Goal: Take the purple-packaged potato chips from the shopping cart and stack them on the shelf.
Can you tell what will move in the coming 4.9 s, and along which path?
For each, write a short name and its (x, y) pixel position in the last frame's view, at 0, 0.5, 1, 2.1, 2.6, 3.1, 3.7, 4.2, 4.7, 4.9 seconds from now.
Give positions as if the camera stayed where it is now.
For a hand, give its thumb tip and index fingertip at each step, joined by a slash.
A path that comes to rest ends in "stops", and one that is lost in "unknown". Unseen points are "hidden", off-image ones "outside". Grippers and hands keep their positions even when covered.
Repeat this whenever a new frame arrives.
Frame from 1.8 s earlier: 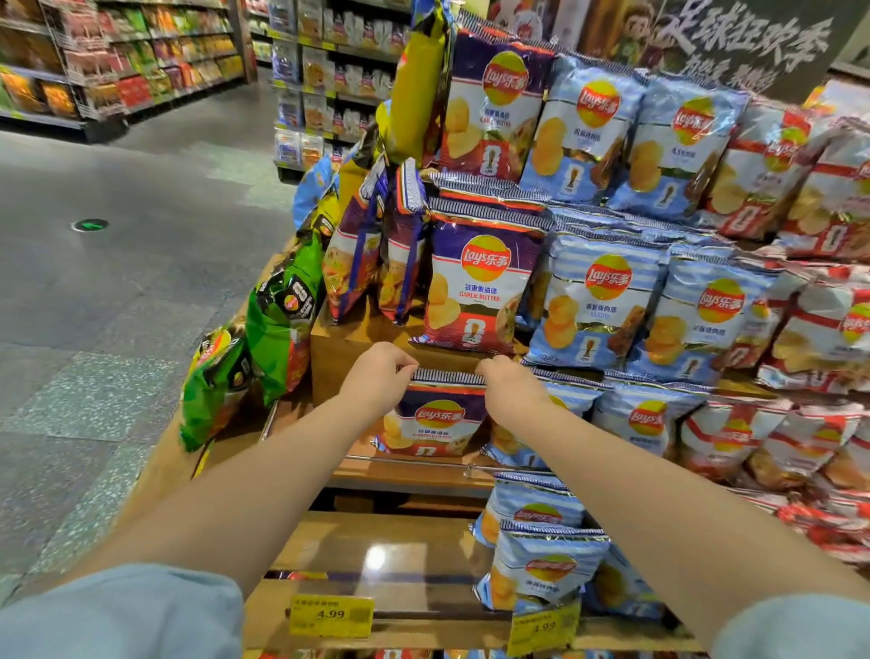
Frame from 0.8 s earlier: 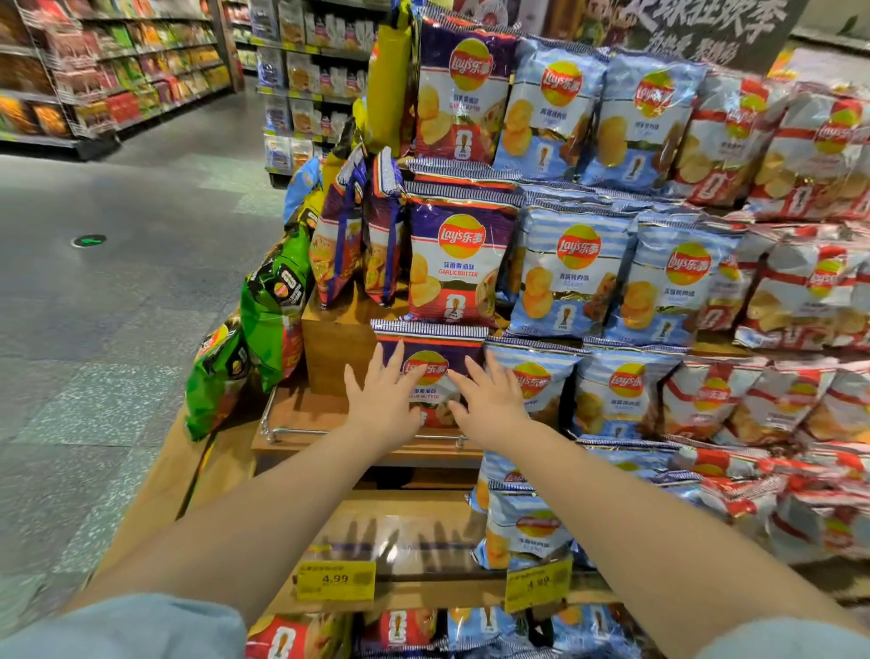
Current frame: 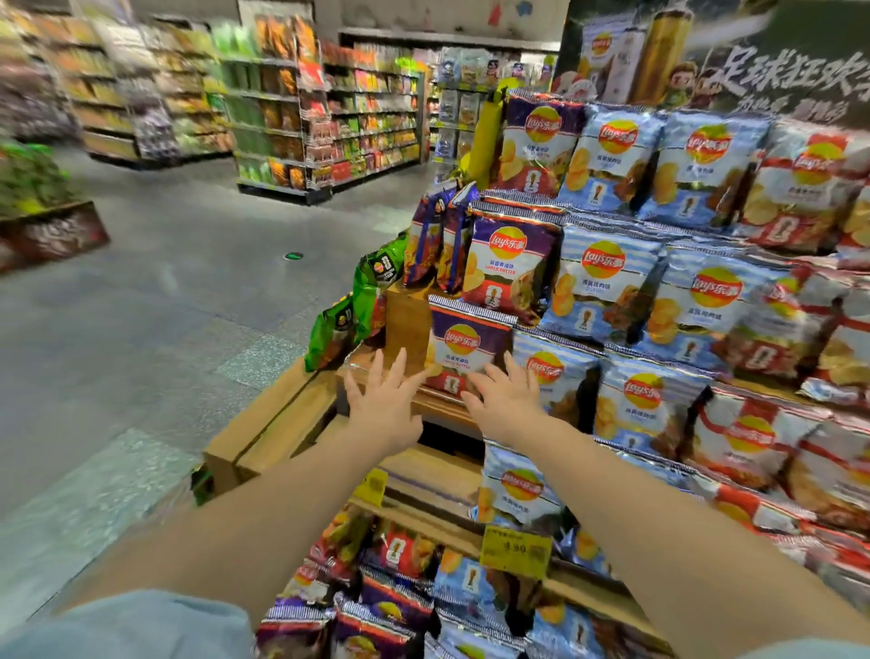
purple Lay's chip bag: hidden hidden hidden outside outside hidden hidden outside (386, 646) (482, 551)
left hand: (421, 410)/(429, 363) (338, 545)/(330, 473) outside/(196, 584) unknown
right hand: (464, 385)/(467, 369) (371, 506)/(366, 463) outside/(192, 603) outside outside unknown

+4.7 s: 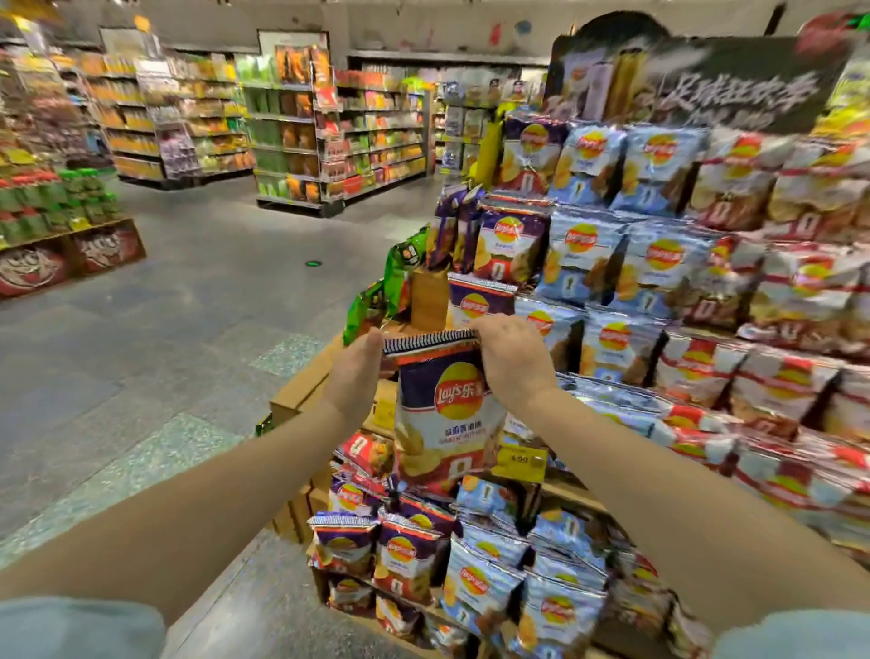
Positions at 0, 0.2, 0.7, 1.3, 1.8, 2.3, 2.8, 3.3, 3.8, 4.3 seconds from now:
purple Lay's chip bag: (446, 410) (491, 388) (469, 364) (457, 359) (456, 374) (457, 380) stops
left hand: (393, 327)/(409, 349) (442, 319)/(454, 340) (433, 293)/(433, 311) (430, 304)/(431, 311) (434, 318)/(436, 326) (438, 321)/(436, 331) (450, 332)/(452, 315) (432, 339)/(427, 313) (426, 425)/(413, 384) (310, 581)/(271, 526)
right hand: (479, 333)/(473, 326) (516, 321)/(509, 318) (500, 307)/(489, 303) (484, 354)/(475, 335) (479, 337)/(473, 328) (475, 345)/(474, 336) (459, 327)/(469, 321) (442, 320)/(453, 312) (432, 403)/(431, 387) (313, 565)/(308, 526)

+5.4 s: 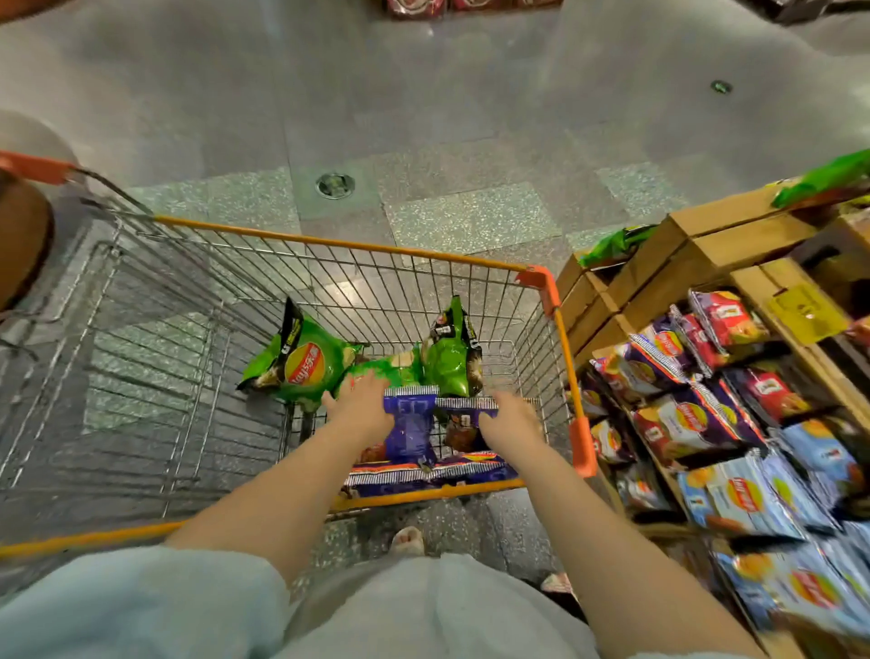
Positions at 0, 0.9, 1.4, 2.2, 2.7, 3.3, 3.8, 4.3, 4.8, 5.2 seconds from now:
purple Lay's chip bag: (401, 424) (390, 422) (394, 426) (391, 408) (456, 323) (658, 331) outside outside outside outside
left hand: (394, 414)/(389, 373) (349, 411)/(351, 379) (358, 411)/(357, 385) (389, 389)/(384, 395) (466, 324)/(456, 336) (765, 273)/(752, 308) outside outside outside outside
right hand: (480, 413)/(490, 393) (471, 421)/(482, 402) (472, 427)/(482, 410) (412, 421)/(412, 415) (442, 364)/(453, 334) (772, 313)/(746, 294) outside outside outside outside

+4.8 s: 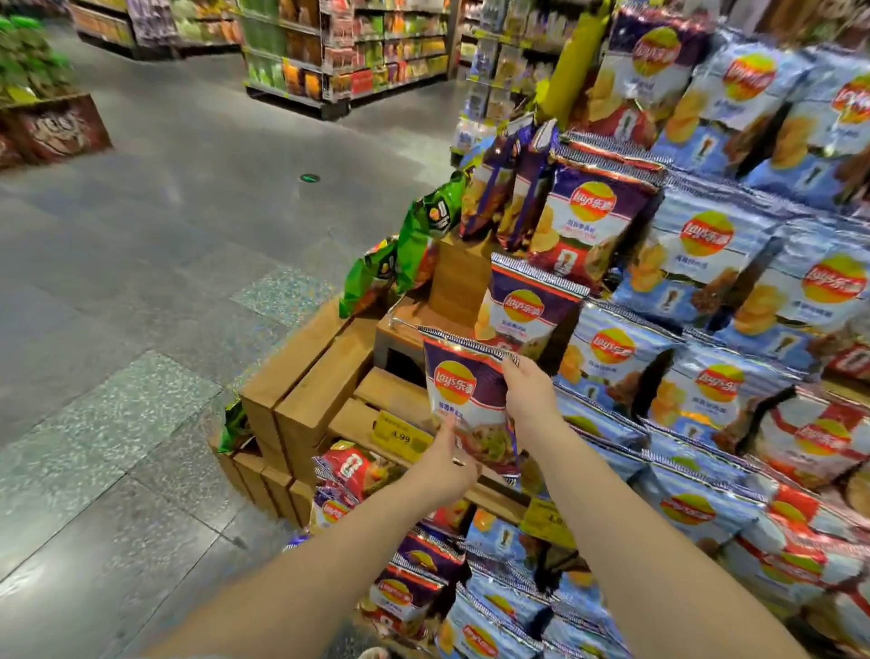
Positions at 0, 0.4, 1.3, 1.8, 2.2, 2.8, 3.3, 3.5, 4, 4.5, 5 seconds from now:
purple Lay's chip bag: (469, 401) (470, 404) (477, 419) (473, 411) (474, 405) (478, 411) stops
left hand: (477, 461)/(454, 406) (477, 429)/(447, 395) (488, 424)/(465, 404) (480, 414)/(471, 402) (454, 447)/(436, 418) outside/(393, 614) outside outside outside outside outside
right hand: (502, 354)/(487, 354) (500, 365)/(489, 358) (488, 407)/(486, 377) (486, 395)/(492, 375) (470, 426)/(476, 398) (448, 634)/(449, 579) outside outside outside outside outside

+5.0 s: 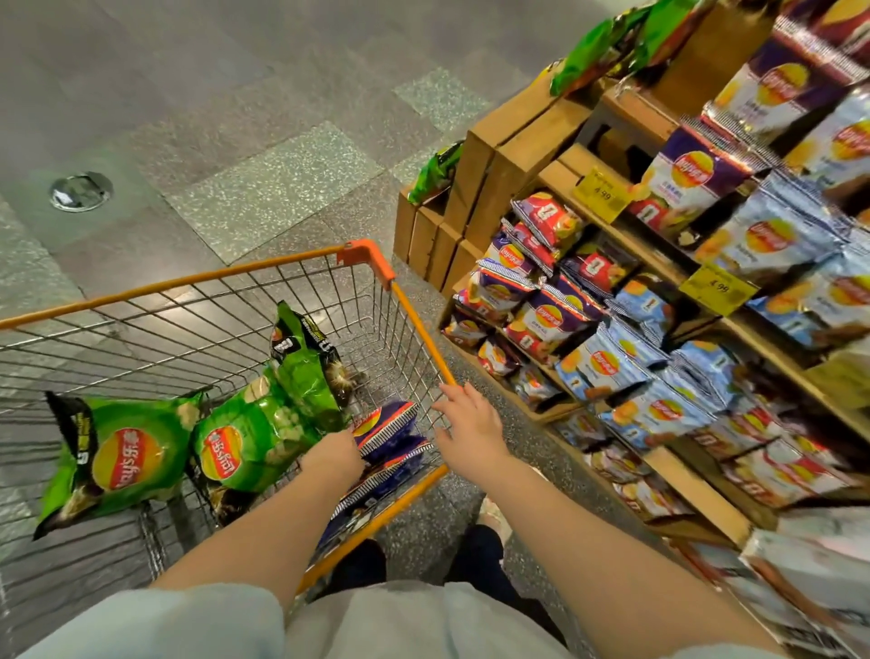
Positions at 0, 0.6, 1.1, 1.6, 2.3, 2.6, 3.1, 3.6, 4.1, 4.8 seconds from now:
purple Lay's chip bag: (381, 435) (370, 409) (405, 330) (582, 247) (797, 270) (755, 211) (695, 107) (687, 70) (673, 39) (674, 57)
left hand: (364, 458)/(345, 444) (372, 385)/(368, 385) (414, 274)/(420, 281) (614, 186)/(622, 190) (863, 203)/(865, 217) (789, 157)/(796, 170) (687, 106)/(673, 93) (680, 90)/(653, 76) (657, 68)/(651, 74) (653, 58)/(658, 50)
right hand: (437, 423)/(429, 397) (423, 379)/(421, 358) (409, 303)/(414, 265) (644, 212)/(617, 185) outside/(867, 211) outside/(826, 159) (801, 26)/(757, 50) outside/(764, 4) outside (751, 2)/(738, 14)

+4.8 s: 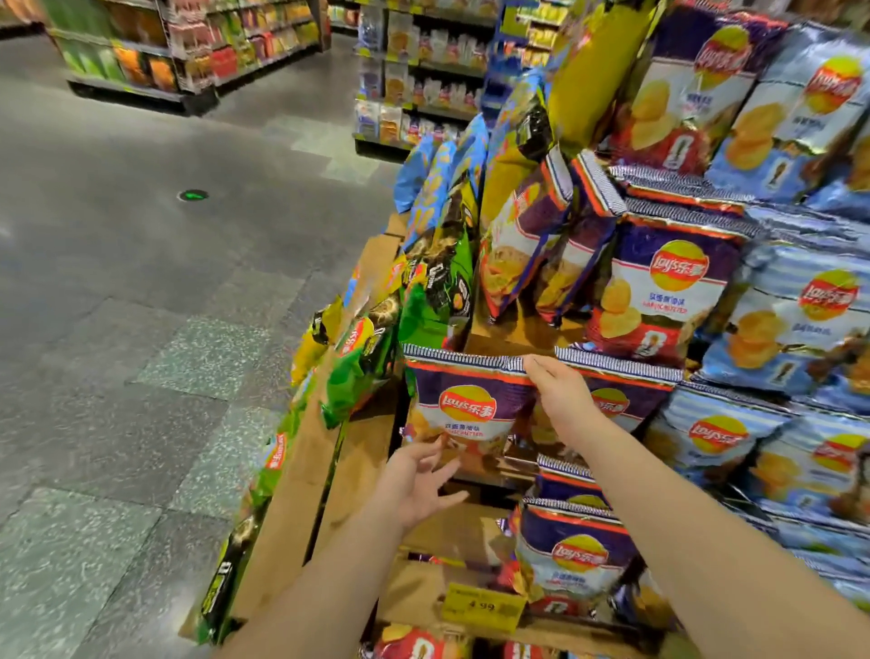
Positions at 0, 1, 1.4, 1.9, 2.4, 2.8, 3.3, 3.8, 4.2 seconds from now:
purple Lay's chip bag: (465, 409) (481, 386) (482, 384) (494, 392) (480, 393) (473, 410) (459, 425) (490, 407) (488, 388)
left hand: (447, 451)/(445, 430) (414, 466)/(409, 454) (417, 477)/(413, 470) (421, 482)/(416, 478) (427, 466)/(422, 456) (443, 476)/(440, 464) (483, 463)/(491, 437) (462, 453)/(450, 426) (452, 445)/(443, 422)
right hand: (524, 359)/(513, 360) (538, 347)/(522, 330) (546, 365)/(526, 347) (545, 347)/(527, 332) (506, 369)/(506, 340) (502, 418)/(506, 369) (496, 441)/(483, 417) (537, 370)/(522, 350) (499, 401)/(502, 359)

